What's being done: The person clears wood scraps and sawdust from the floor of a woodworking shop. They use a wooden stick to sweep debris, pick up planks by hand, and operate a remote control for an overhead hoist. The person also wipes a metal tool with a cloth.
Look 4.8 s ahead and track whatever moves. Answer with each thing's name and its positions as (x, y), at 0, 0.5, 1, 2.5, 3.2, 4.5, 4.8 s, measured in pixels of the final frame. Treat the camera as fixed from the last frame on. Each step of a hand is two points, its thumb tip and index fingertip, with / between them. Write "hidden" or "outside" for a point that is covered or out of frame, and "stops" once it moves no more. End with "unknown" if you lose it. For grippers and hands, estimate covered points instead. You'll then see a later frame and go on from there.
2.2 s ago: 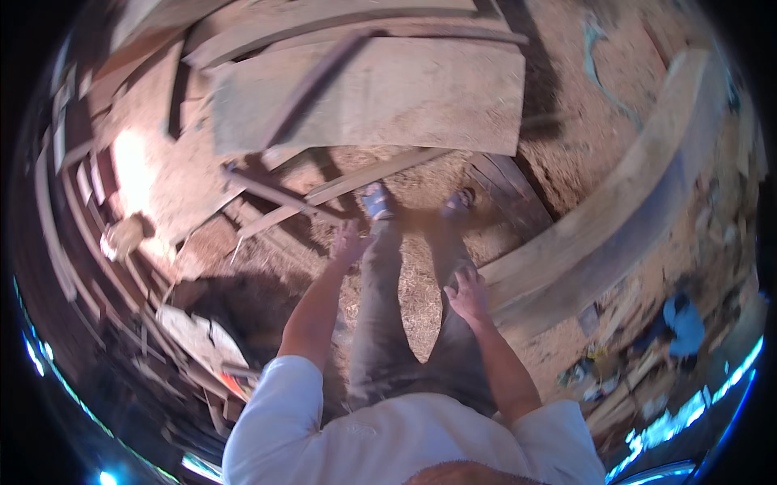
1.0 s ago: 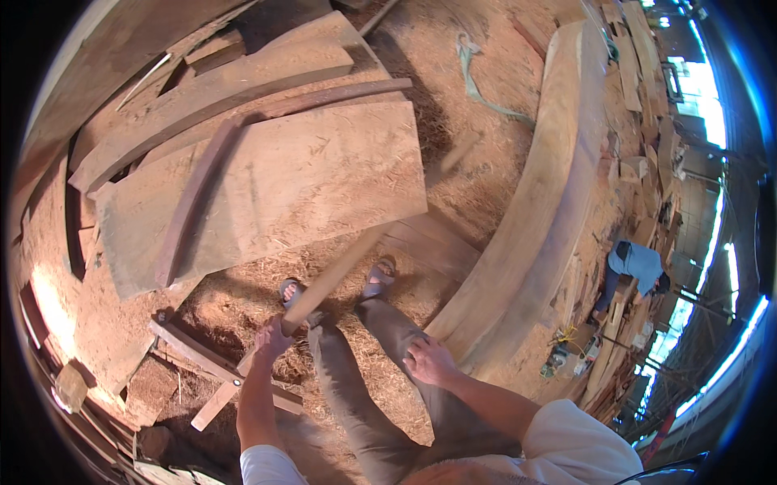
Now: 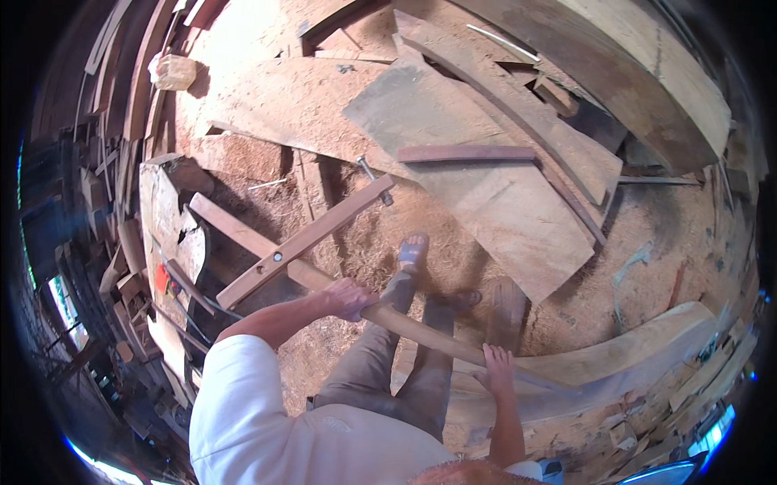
long wooden jig with bolted crosspiece: (374, 310) (331, 230) (380, 126) (425, 115) (390, 114) hidden hidden
short reddish-brown wooden stick: (466, 154) (466, 154) (466, 154) (396, 295) (459, 272) (330, 308) (310, 318)
left hand: (360, 312)/(368, 302) (323, 228)/(335, 215) (358, 308)/(352, 293) (385, 349)/(373, 345) (409, 365)/(401, 359) (410, 415)/(417, 407) (409, 414)/(420, 404)
right hand: (472, 374)/(486, 346) (529, 343)/(546, 330) (506, 217)/(517, 200) (523, 216)/(521, 187) (495, 292)/(499, 269) (334, 318)/(327, 293) (304, 317)/(297, 299)

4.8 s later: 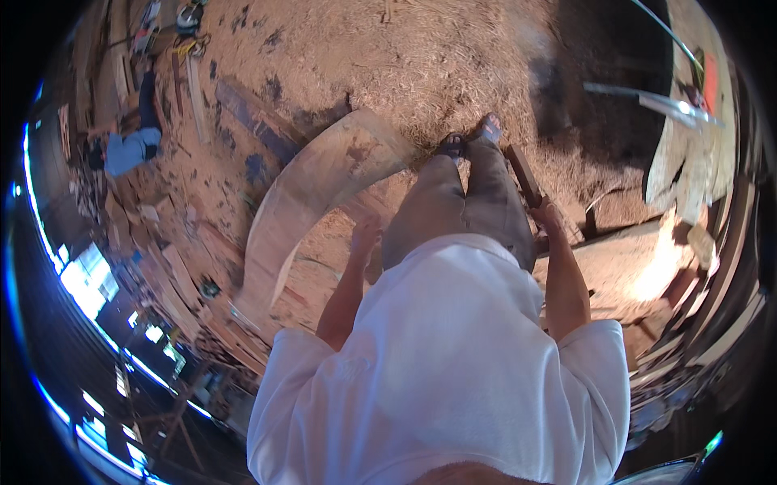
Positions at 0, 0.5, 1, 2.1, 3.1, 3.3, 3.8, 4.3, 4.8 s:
short reddish-brown wooden stick: (524, 179) (419, 79) (436, 30) (354, 86) (350, 94) (387, 71) (483, 17) (447, 157) (486, 32)
left hand: (381, 217)/(381, 217) (460, 169)/(426, 152) (448, 158)/(416, 140) (438, 149)/(410, 134) (444, 134)/(412, 125) (463, 131)/(427, 125) (517, 147)/(481, 147) (531, 166)/(502, 166) (522, 171)/(492, 166)
right hand: (530, 211)/(543, 203) (444, 104)/(446, 83) (469, 50)/(476, 36) (381, 85)/(376, 80) (375, 96)/(370, 88) (419, 75)/(413, 64) (513, 34)/(517, 22) (476, 153)/(462, 146) (519, 60)/(519, 42)

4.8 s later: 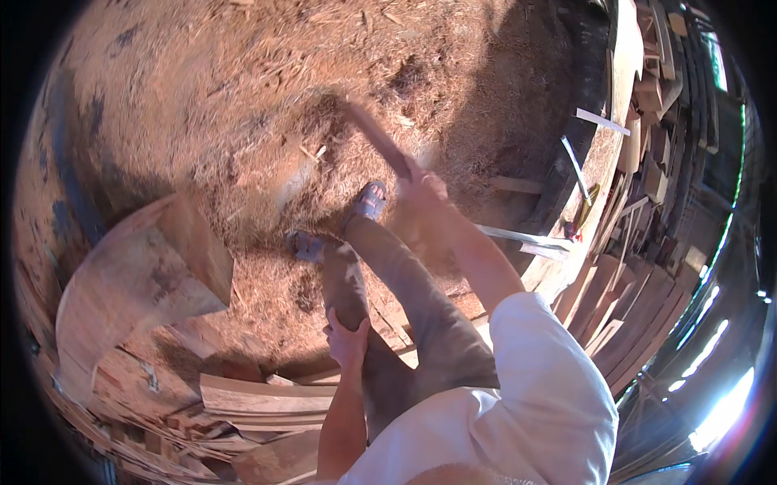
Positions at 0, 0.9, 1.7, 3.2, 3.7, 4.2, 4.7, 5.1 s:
short reddish-brown wooden stick: (381, 142) (469, 118) (456, 3) (518, 33) outside outside outside outside
left hand: (368, 322)/(330, 309) (380, 163)/(352, 125) (375, 47)/(352, 29) outside outside outside outside outside
right hand: (400, 182)/(407, 156) (460, 136)/(462, 143) (455, 23)/(456, 25) (515, 35)/(517, 46) outside/(516, 1) outside outside outside

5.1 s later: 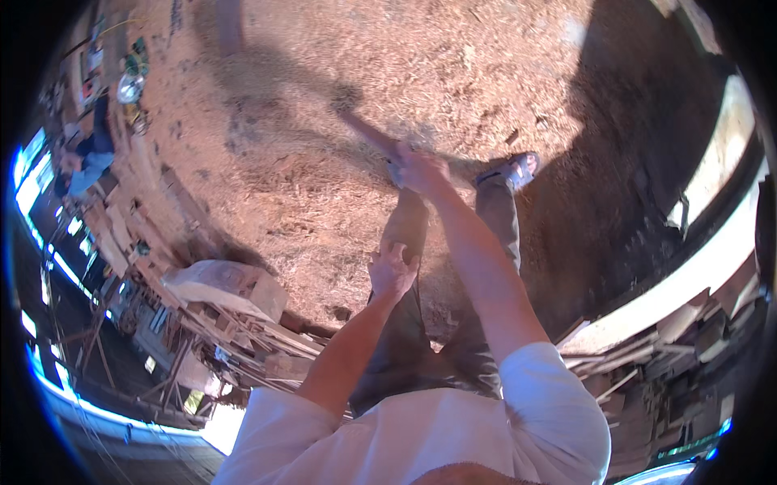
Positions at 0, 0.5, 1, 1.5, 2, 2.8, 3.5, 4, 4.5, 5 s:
short reddish-brown wooden stick: (374, 137) (550, 151) (361, 86) (394, 96) (555, 169) hidden hidden (653, 188) (749, 176) (752, 166)
left hand: (415, 259)/(403, 246) (403, 261)/(392, 249) (403, 265)/(394, 254) (408, 259)/(398, 250) (418, 244)/(401, 230) (392, 186)/(396, 186) (304, 56)/(314, 65) outside unknown
right hand: (405, 170)/(407, 146) (527, 182)/(546, 176) (375, 131)/(386, 104) (417, 143)/(420, 115) (562, 203)/(574, 188) (630, 235)/(638, 223) (629, 199)/(627, 200) (632, 181)/(628, 178) (743, 183)/(726, 187) (748, 161)/(735, 160)

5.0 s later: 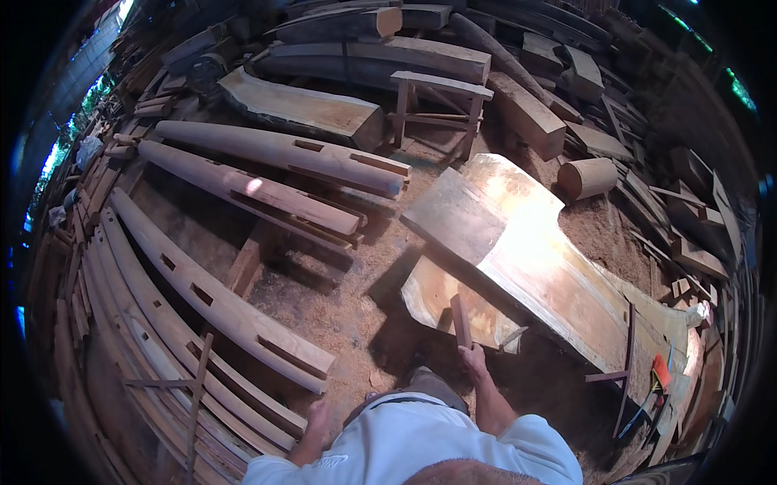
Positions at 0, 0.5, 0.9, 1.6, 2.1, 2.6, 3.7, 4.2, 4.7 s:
short reddish-brown wooden stick: (461, 324) (458, 296) (449, 285) (445, 291) (450, 288) (444, 288) (428, 294) (355, 337) (328, 353)
left hand: (328, 402)/(329, 401) (345, 360)/(344, 361) (325, 342)/(325, 346) (295, 331)/(298, 337) (300, 300)/(302, 307) (313, 293)/(308, 291) (282, 281)/(281, 286) (317, 243)/(315, 246) (354, 277)/(354, 274)
right hand: (460, 348)/(465, 349) (466, 318)/(460, 296) (451, 300)/(455, 297) (445, 309)/(454, 306) (455, 299)/(464, 296) (442, 292)/(456, 297) (405, 312)/(421, 315) (331, 338)/(344, 349) (301, 347)/(306, 359)

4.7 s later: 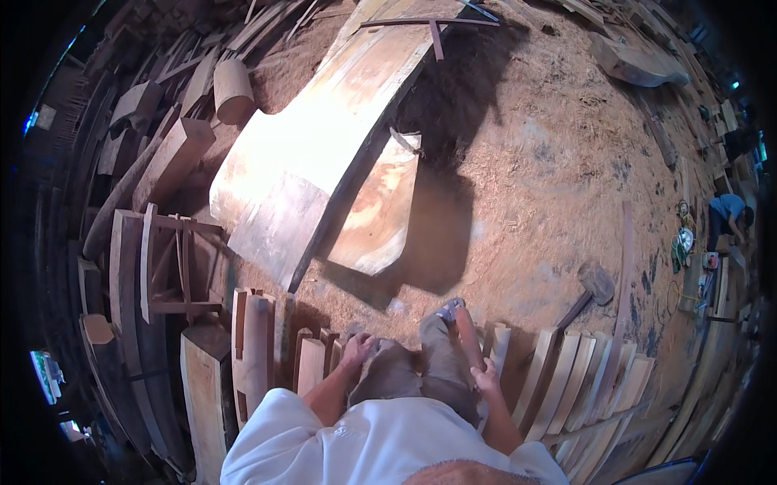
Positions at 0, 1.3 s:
short reddish-brown wooden stick: (469, 339) (498, 262)
left hand: (375, 336)/(372, 337) (399, 203)/(386, 186)
right hand: (472, 369)/(483, 359) (494, 280)/(493, 283)

